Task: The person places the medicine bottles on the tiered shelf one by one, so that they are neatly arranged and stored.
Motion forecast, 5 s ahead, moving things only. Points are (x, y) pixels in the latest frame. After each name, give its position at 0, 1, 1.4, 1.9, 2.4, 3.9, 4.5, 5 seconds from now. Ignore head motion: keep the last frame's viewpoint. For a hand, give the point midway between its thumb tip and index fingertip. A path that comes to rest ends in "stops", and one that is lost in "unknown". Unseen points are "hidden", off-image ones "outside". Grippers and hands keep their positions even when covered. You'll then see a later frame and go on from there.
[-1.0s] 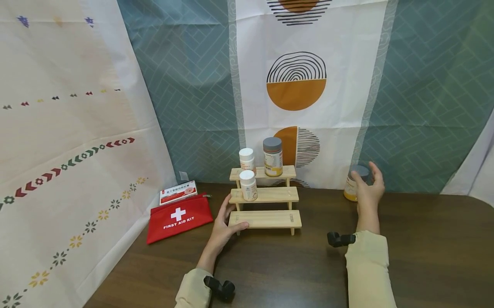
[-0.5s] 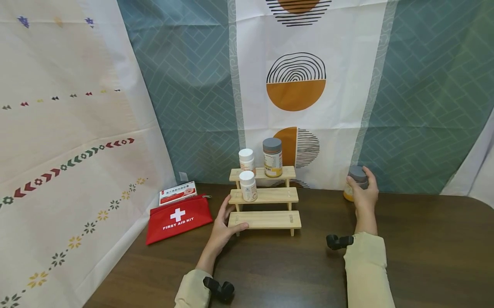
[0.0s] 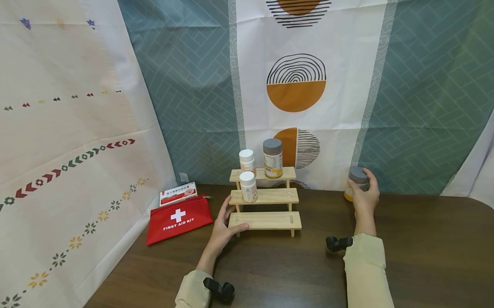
large yellow medicine bottle with gray lid: (355, 185) (356, 184) (354, 174) (338, 169) (322, 164) (283, 178) (277, 181) (276, 181)
right hand: (357, 174) (358, 172) (357, 164) (343, 157) (326, 151) (280, 166) (274, 170) (271, 171)

